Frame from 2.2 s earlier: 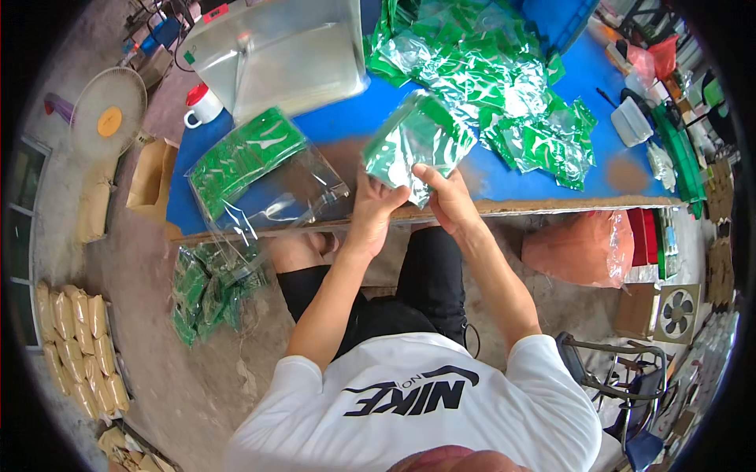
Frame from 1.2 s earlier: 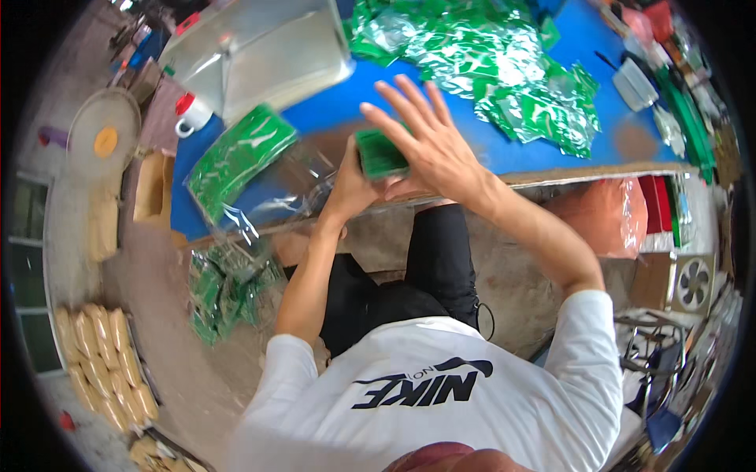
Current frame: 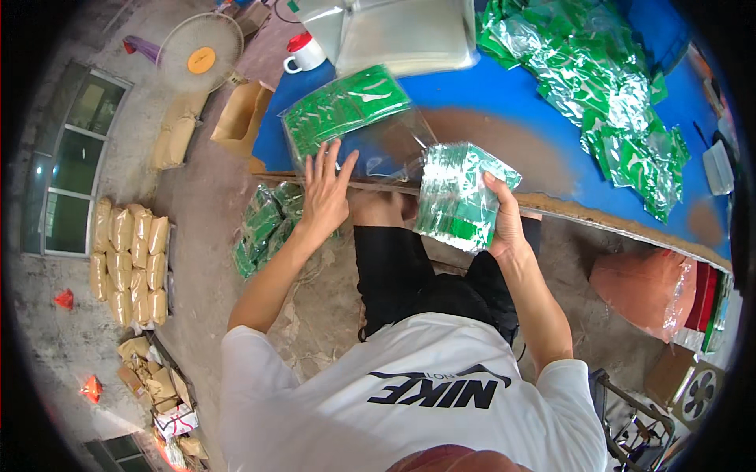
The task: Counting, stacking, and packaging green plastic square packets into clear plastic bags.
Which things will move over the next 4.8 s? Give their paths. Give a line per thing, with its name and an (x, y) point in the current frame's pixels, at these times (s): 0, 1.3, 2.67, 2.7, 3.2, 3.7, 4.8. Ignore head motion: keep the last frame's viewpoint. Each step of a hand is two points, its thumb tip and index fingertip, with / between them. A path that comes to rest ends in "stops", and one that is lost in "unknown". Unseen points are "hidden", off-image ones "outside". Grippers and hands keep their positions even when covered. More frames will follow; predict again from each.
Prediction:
thick stack of green packets: (463, 196) (427, 181) (380, 186) (380, 181) (407, 133) (393, 135) hidden
clear plastic bag of green packets: (354, 124) (359, 121) (390, 126) (394, 124) (399, 132) (393, 141) (423, 149)
left hand: (337, 189)/(349, 149) (386, 140)/(385, 140) (388, 120)/(384, 119) (387, 119)/(382, 119) (410, 88)/(403, 86) (352, 106)/(371, 107) (386, 101)/(388, 92)
right hand: (487, 174)/(466, 172) (425, 155)/(420, 159) (387, 132)/(376, 139) (373, 135)/(363, 141) (441, 98)/(390, 109) (402, 101)/(379, 109) (453, 110)/(453, 128)

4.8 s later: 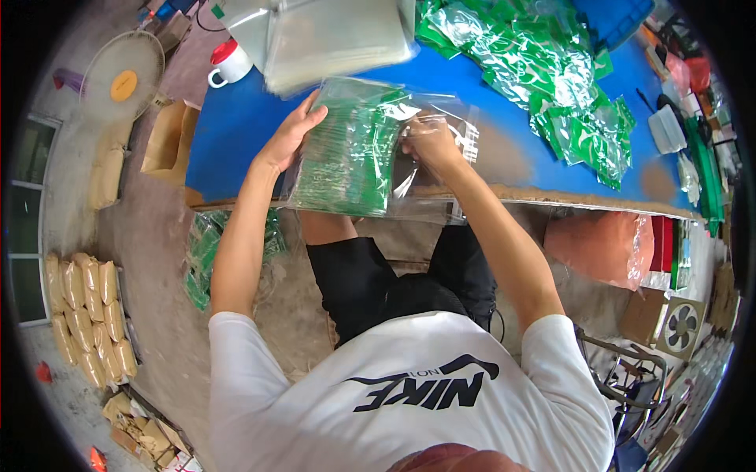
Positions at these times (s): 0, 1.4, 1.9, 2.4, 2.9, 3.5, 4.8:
clear plastic bag of green packets: (369, 153) (372, 146) (385, 148) (318, 166) (276, 150) stops
fanned bunch of green packets: hidden hidden hidden hidden (420, 132) (388, 187) (402, 190)
left hand: (326, 107)/(324, 95) (328, 135)/(326, 112) (403, 155)/(396, 103) (309, 180)/(314, 129) (396, 217)/(408, 228) (389, 208)/(393, 199) (398, 210)/(403, 196)
right hand: (398, 109)/(398, 127) (407, 131)/(395, 131) (563, 112)/(590, 105) (474, 104)/(489, 77) (430, 186)/(433, 148) (426, 211)/(412, 195) (410, 210)/(396, 178)

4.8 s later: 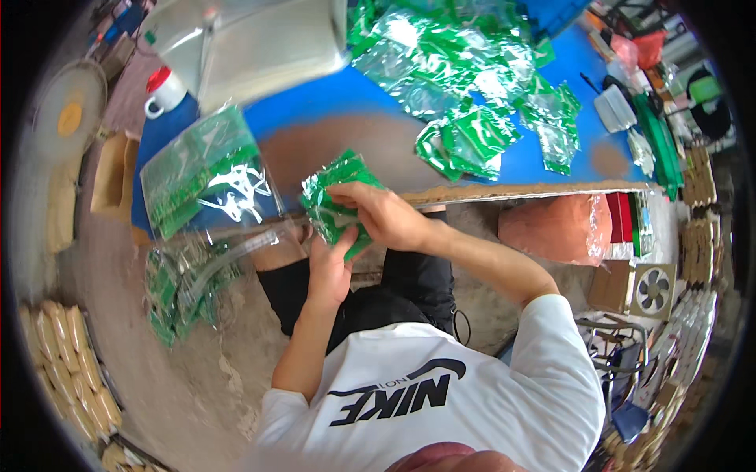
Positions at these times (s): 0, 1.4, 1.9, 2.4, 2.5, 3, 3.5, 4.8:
fanned bunch of green packets: (343, 203) (370, 209) (374, 224) (373, 224) (370, 223) (380, 207) (379, 209) (352, 212)
green square packet: hidden hidden hidden (478, 145) (477, 139) (487, 87) hidden hidden
left hand: (341, 224)/(345, 208) (365, 231)/(368, 217) (373, 251)/(367, 229) (374, 254)/(368, 232) (372, 253)/(365, 230) (381, 229)/(379, 212) (382, 232)/(378, 216) (345, 244)/(343, 220)
right hand: (353, 222)/(335, 192) (403, 231)/(393, 216) (472, 148)/(479, 106) (480, 139)/(480, 122) (474, 138)/(471, 119) (499, 98)/(505, 90) (467, 130)/(467, 107) (413, 177)/(429, 142)

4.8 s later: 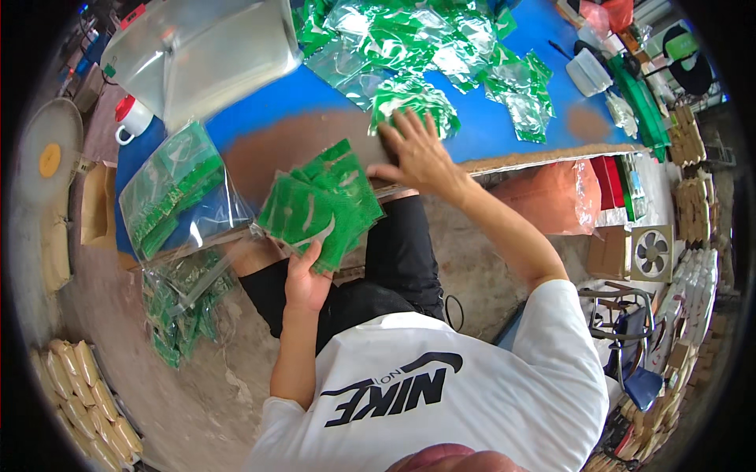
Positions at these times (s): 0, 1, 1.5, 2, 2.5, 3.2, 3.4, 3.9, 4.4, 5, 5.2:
fanned bunch of green packets: (319, 206) (307, 207) (313, 209) (313, 207) (301, 148) (300, 159) (296, 190) (281, 235) (280, 250) (306, 220) (296, 221)
green square packet: hidden hidden hidden hidden hidden hidden hidden hidden (356, 78) (328, 121) (318, 146)
left hand: (315, 240)/(312, 215) (307, 246)/(309, 218) (312, 241)/(312, 214) (321, 231)/(320, 210) (323, 183)/(295, 143) (308, 177)/(298, 164) (301, 213)/(297, 195) (280, 263)/(288, 229) (284, 282)/(286, 253) (305, 252)/(313, 218) (303, 243)/(309, 215)
right hand: (377, 163)/(388, 125) (362, 192)/(362, 168) (376, 157)/(375, 155) (355, 169)/(357, 138) (324, 180)/(330, 96) (323, 191)/(316, 149) (327, 168)/(318, 145) (361, 153)/(351, 130) (328, 182)/(322, 121) (351, 112)/(357, 98) (341, 142)/(341, 114)

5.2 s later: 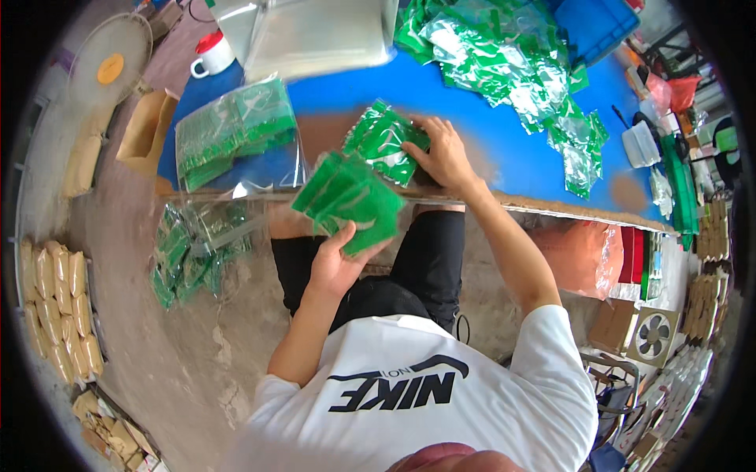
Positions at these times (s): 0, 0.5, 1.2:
fanned bunch of green packets: (347, 203) (366, 145) (406, 131)
left hand: (349, 224)/(360, 202) (378, 188)/(362, 159) (420, 163)/(384, 105)
right hand: (407, 145)/(413, 119) (389, 192)/(418, 99) (399, 162)/(405, 128)

